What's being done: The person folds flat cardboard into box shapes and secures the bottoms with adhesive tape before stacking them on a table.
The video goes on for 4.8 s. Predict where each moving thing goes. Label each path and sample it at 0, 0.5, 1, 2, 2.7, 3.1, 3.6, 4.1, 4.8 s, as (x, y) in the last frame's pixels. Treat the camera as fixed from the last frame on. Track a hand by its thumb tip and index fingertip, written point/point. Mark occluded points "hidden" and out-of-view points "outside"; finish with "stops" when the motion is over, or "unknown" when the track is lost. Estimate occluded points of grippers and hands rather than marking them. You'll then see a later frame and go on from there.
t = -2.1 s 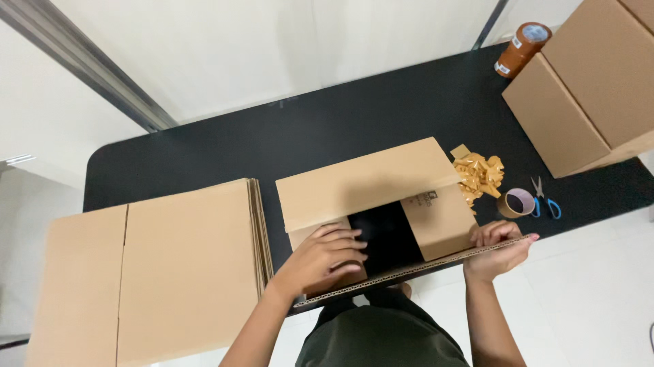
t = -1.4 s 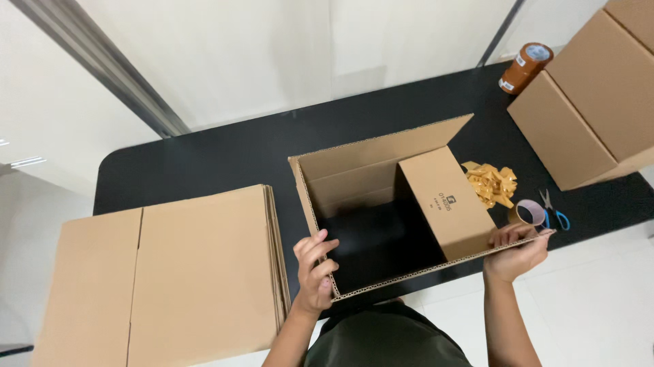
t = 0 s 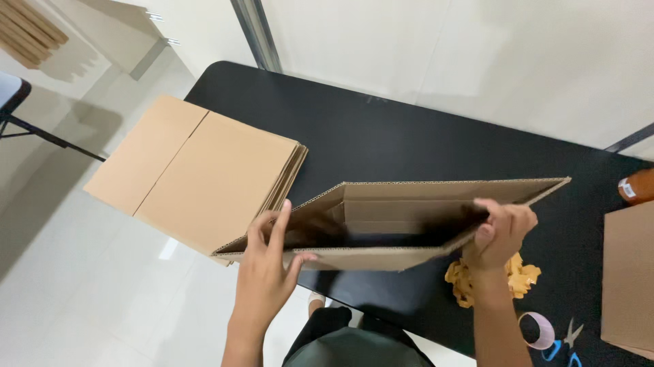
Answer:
cardboard box with printed logo: (388, 224) (391, 203) (231, 162) (189, 170) stops
left hand: (312, 250)/(287, 203) (303, 207)/(297, 218) (103, 183)/(122, 200) (112, 208)/(131, 190) (190, 220)/(197, 212) (277, 293)/(283, 304) (385, 333)/(394, 352) (616, 318)/(636, 332) outside
right hand: (491, 228)/(480, 205) (469, 189)/(483, 162) (376, 189)/(341, 177) (229, 262)/(216, 228) (235, 252)/(249, 231) (299, 311)/(309, 297) outside outside outside

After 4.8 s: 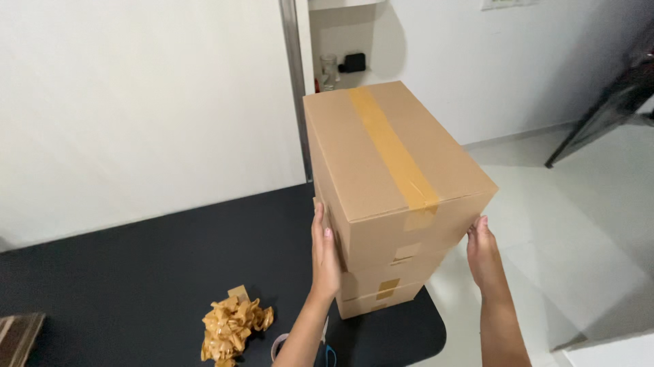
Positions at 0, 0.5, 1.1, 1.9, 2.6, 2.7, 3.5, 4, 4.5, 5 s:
taped brown cardboard box: (393, 173) (340, 163) (61, 302) outside outside outside outside outside outside outside
strip of brown packing tape: (407, 252) (362, 243) outside outside outside stops
strip of brown packing tape: (391, 148) (319, 135) outside outside hidden hidden hidden hidden hidden outside
left hand: (326, 227)/(321, 203) (271, 229)/(286, 213) outside outside outside outside outside stops
right hand: (485, 216)/(462, 204) (418, 200)/(416, 176) outside/(28, 357) (19, 334)/(29, 334) outside outside outside outside outside outside

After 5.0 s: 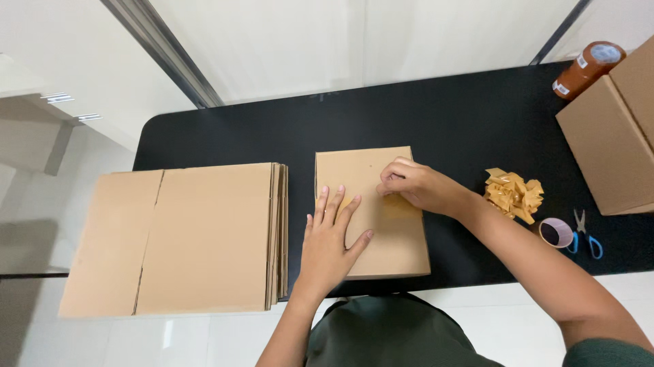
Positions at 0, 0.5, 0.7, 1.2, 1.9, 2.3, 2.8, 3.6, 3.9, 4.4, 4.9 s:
taped brown cardboard box: (371, 212) (370, 213) (371, 213) (370, 212) (369, 214) (370, 214) (372, 216) (373, 218) (372, 218) (374, 222) (359, 228)
strip of brown packing tape: (400, 207) (400, 207) (400, 207) (400, 207) (400, 207) (400, 207) (400, 207) (400, 207) (395, 209) (436, 197) (385, 212)
strip of brown packing tape: (344, 204) (344, 204) (344, 204) (344, 204) (344, 204) (344, 204) (344, 204) (344, 204) (344, 204) (344, 204) (300, 244)
left hand: (372, 235)/(360, 201) (370, 234)/(360, 200) (371, 233)/(359, 200) (370, 233)/(358, 200) (369, 233)/(359, 200) (369, 232)/(358, 200) (370, 232)/(360, 202) (369, 232)/(358, 202) (368, 232)/(358, 202) (369, 234)/(358, 202) (328, 252)/(308, 222)
right hand: (387, 188)/(383, 196) (383, 192)/(380, 191) (384, 193)/(382, 193) (384, 191)/(385, 196) (378, 196)/(387, 201) (388, 192)/(385, 198) (405, 197)/(398, 201) (390, 203)/(381, 194) (379, 201)/(384, 200) (453, 185)/(455, 187) (400, 193)/(398, 202)

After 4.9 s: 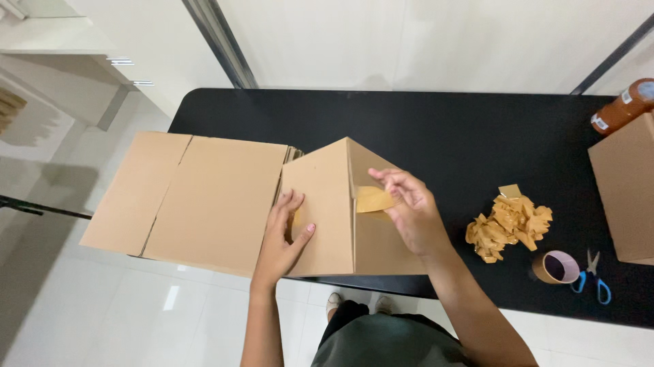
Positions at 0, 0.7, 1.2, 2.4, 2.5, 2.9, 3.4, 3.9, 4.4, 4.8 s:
taped brown cardboard box: (349, 212) (353, 231) (358, 229) (363, 229) (364, 231) (368, 232) stops
strip of brown packing tape: (375, 199) (353, 226) (366, 217) (395, 228) (398, 231) (446, 228) (433, 238) (458, 245) (589, 215) (541, 218)
left hand: (316, 227)/(304, 197) (298, 241)/(289, 205) (301, 238)/(300, 203) (357, 248)/(357, 211) (371, 250)/(366, 212) (378, 250)/(369, 216) (426, 262)/(420, 220) (435, 258)/(426, 220) stops
right hand: (392, 184)/(390, 192) (296, 207)/(297, 209) (389, 194)/(394, 196) (364, 235)/(376, 213) (370, 231)/(378, 220) (475, 218)/(469, 215) (422, 239)/(432, 232) (476, 242)/(476, 238) (593, 222)/(600, 205) (527, 216)/(563, 210)

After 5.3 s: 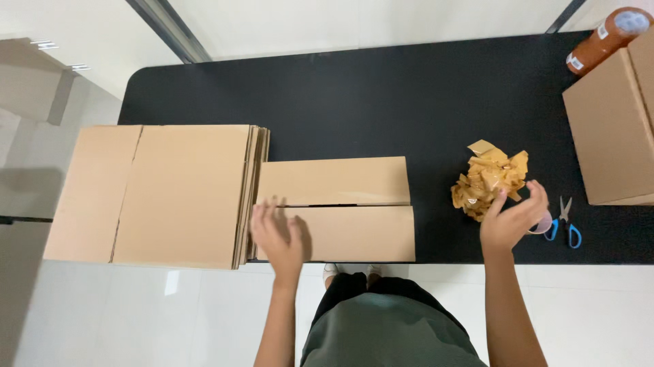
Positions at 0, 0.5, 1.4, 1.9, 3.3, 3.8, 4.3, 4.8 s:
taped brown cardboard box: (335, 210) (336, 210) (327, 211) (314, 198) (381, 164) (351, 184) stops
strip of brown packing tape: hidden hidden hidden hidden (471, 166) (415, 171) stops
left hand: (292, 218)/(273, 201) (258, 229)/(256, 222) (258, 245)/(269, 236) (263, 249)/(265, 228) (290, 246)/(301, 242) (298, 254)/(298, 249) (220, 209)/(226, 189) (354, 209)/(367, 193)
right hand: (507, 188)/(530, 183) (423, 221)/(423, 208) (451, 258)/(421, 272) (379, 200)/(368, 197) (487, 187)/(483, 162) (412, 185)/(419, 163) (401, 176)/(406, 157) (408, 154)/(400, 160)

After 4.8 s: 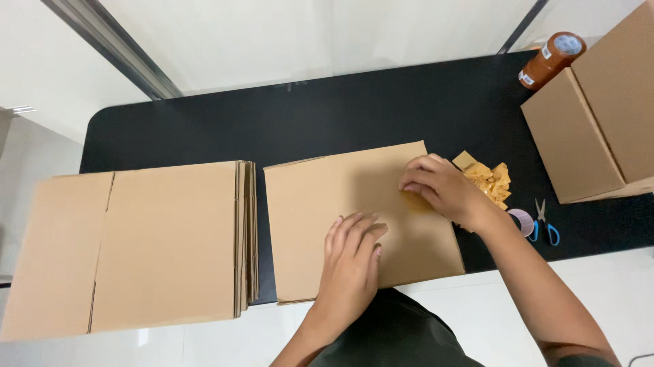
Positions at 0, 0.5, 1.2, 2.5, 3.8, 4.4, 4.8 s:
taped brown cardboard box: (360, 221) (361, 221) (362, 226) (363, 219) (338, 216) stops
strip of brown packing tape: (416, 200) (420, 203) (436, 192) (378, 213) (379, 206) (394, 202) (424, 202)
left hand: (374, 248)/(384, 231) (389, 240)/(389, 223) (416, 243)/(399, 216) (290, 306)/(285, 262) (315, 240)/(302, 200) (315, 236)/(307, 202) (316, 231)/(309, 199)
right hand: (410, 184)/(402, 190) (416, 185)/(411, 196) (448, 173)/(443, 179) (311, 228)/(305, 232) (344, 198)/(340, 179) (354, 204)/(350, 198) (463, 184)/(433, 152)

